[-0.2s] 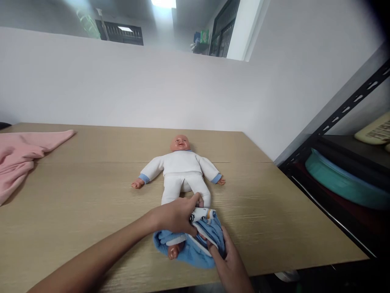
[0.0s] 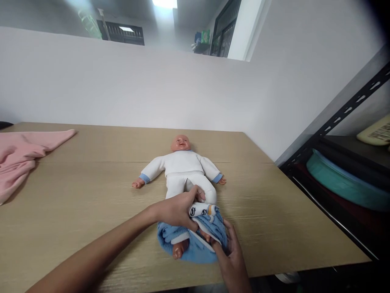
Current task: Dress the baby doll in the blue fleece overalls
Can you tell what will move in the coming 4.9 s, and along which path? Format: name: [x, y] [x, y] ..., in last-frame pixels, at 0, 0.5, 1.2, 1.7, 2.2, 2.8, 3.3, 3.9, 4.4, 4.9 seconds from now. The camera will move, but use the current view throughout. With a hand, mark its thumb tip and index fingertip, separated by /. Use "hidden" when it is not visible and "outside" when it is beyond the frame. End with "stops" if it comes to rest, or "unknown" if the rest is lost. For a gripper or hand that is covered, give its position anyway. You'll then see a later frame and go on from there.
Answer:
blue fleece overalls: [196, 236] [199, 219] [191, 220] [191, 213] [192, 209] [186, 212] [184, 198] [186, 201] [187, 194] [187, 197]
left hand: [196, 230]/[204, 201] [195, 220]/[204, 202] [176, 224]/[173, 210] [171, 208]/[170, 206] [168, 205]/[168, 209] [166, 199]/[165, 197] [168, 175]/[168, 178] [164, 181]/[165, 183] [171, 168]/[169, 174] unknown
right hand: [212, 237]/[218, 220] [215, 220]/[219, 204] [214, 211]/[211, 206] [206, 193]/[203, 191] [209, 191]/[201, 189] [208, 196]/[206, 194] [199, 180]/[201, 180] [207, 184]/[205, 183] [199, 169]/[200, 171] [206, 180]/[200, 179]

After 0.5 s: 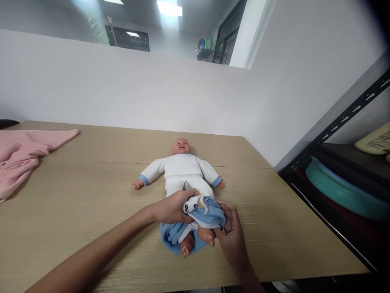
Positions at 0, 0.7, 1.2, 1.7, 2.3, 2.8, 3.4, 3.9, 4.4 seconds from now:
blue fleece overalls: [196, 221] [189, 222] [188, 215] [189, 211] [183, 214] [182, 200] [184, 203] [185, 196] [185, 200]
left hand: [192, 222]/[202, 205] [173, 226]/[170, 212] [169, 209]/[168, 208] [166, 207]/[166, 211] [165, 200]/[163, 198] [167, 177]/[167, 180] [163, 182]/[164, 185] [171, 170]/[168, 176] unknown
right hand: [212, 223]/[216, 207] [211, 214]/[208, 209] [204, 196]/[201, 194] [207, 194]/[199, 192] [206, 200]/[204, 197] [197, 183]/[200, 183] [205, 187]/[204, 186] [198, 172]/[198, 174] [204, 183]/[199, 182]

